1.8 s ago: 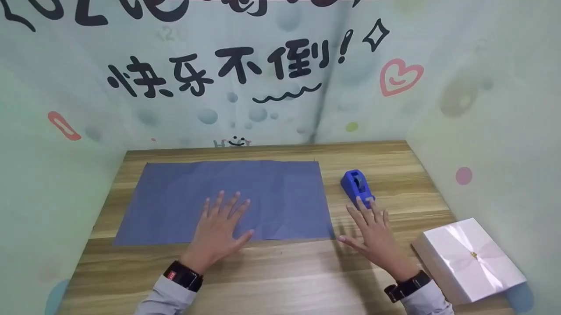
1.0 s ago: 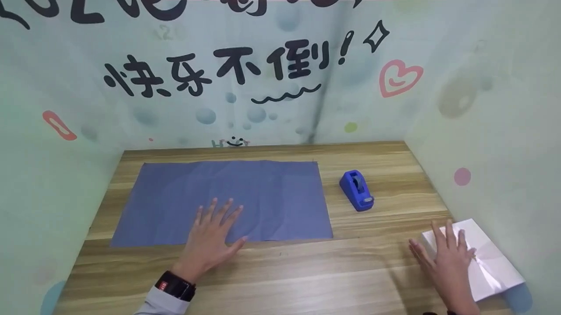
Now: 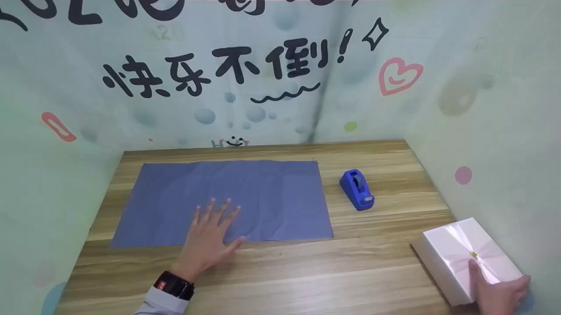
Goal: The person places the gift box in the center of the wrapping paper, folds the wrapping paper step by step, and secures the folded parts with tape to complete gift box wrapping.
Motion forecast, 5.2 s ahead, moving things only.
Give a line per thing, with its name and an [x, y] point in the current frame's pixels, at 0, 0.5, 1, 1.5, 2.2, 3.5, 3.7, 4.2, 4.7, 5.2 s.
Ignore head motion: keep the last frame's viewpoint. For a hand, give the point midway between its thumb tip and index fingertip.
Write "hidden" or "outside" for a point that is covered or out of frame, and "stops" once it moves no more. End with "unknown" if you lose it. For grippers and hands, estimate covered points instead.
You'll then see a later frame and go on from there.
white gift box with ribbon: [467, 260] [468, 260] [465, 255] [425, 232] [326, 233] [237, 189] [233, 188] stops
right hand: [499, 263] [493, 274] [482, 264] [445, 235] [350, 222] [350, 234] [353, 236] [355, 237] [344, 229] [331, 220]

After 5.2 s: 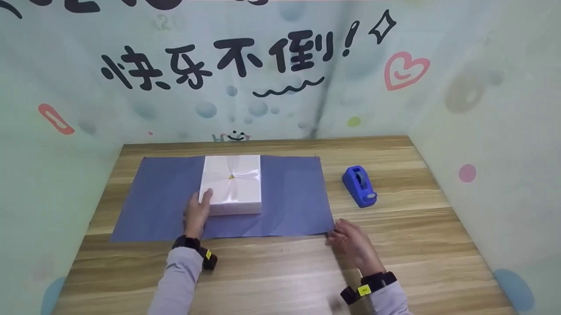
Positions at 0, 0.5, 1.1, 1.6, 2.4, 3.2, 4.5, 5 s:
white gift box with ribbon: [231, 184] [231, 184] [250, 200] [277, 220] [290, 226] [282, 226] stops
blue wrapping paper: [228, 196] [228, 195] [246, 213] [273, 234] [270, 239] [260, 236] stops
left hand: [203, 184] [202, 179] [233, 197] [262, 218] [281, 223] [271, 220] [260, 211] [231, 217]
right hand: [333, 216] [322, 214] [345, 232] [386, 253] [352, 242] [300, 236] [278, 226] [277, 229]

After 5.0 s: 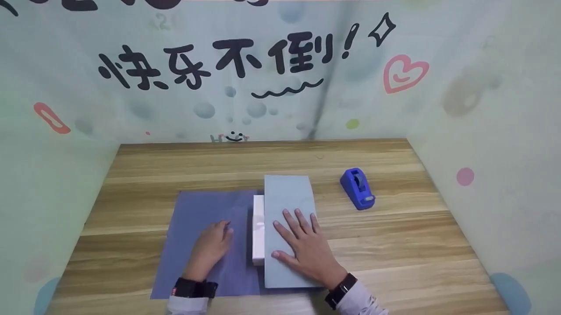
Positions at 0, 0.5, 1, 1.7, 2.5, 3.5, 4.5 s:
blue wrapping paper: [254, 239] [254, 239] [254, 239] [254, 236] [281, 234] [286, 231] [287, 232]
left hand: [228, 218] [171, 246] [174, 255] [171, 231] [257, 212] [288, 220] [284, 230]

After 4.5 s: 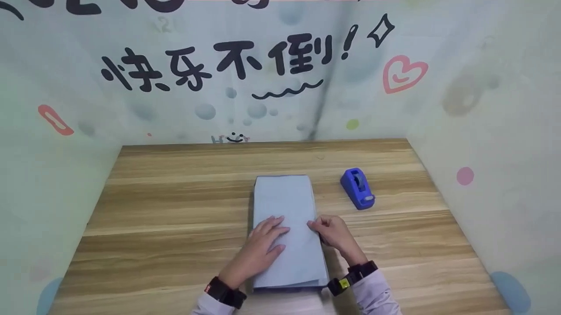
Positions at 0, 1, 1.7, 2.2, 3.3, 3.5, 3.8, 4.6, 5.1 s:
piece of clear tape: hidden hidden hidden hidden [369, 188] [369, 193] [371, 198] [372, 202] [376, 206]
left hand: [284, 230] [286, 226] [306, 223] unknown
right hand: [312, 221] [311, 213] [327, 207] [368, 188] [371, 180] [375, 182] [376, 189] [372, 194] [377, 192]

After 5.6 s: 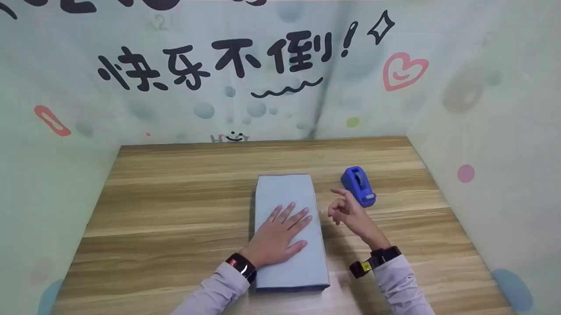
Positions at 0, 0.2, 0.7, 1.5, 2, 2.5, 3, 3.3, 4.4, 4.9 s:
blue wrapping paper: hidden hidden hidden [288, 231] [288, 232] [288, 231] [288, 232] [288, 231] [292, 200] [292, 202]
piece of clear tape: [331, 211] [322, 217] [316, 218] [316, 219] [316, 219] [316, 218] [315, 219] [315, 219] hidden hidden
right hand: [330, 194] [321, 199] [315, 201] [316, 212] [316, 216] [317, 213] [295, 228] [295, 233] [298, 200] [298, 205]

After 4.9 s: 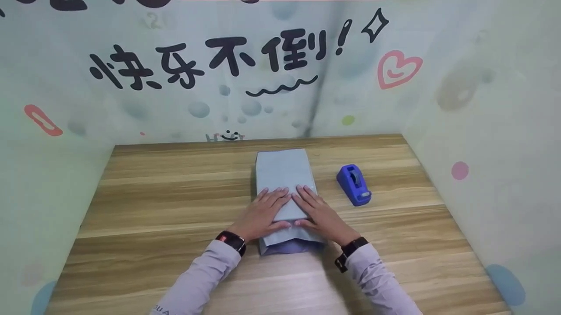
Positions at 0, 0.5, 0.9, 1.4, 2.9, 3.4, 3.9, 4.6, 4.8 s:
left hand: [289, 204] [290, 205] [285, 208] [274, 210] [295, 203] stops
right hand: [294, 203] [293, 204] [297, 203] [298, 203] [317, 212] [314, 227] [307, 224] [314, 220] [320, 218]

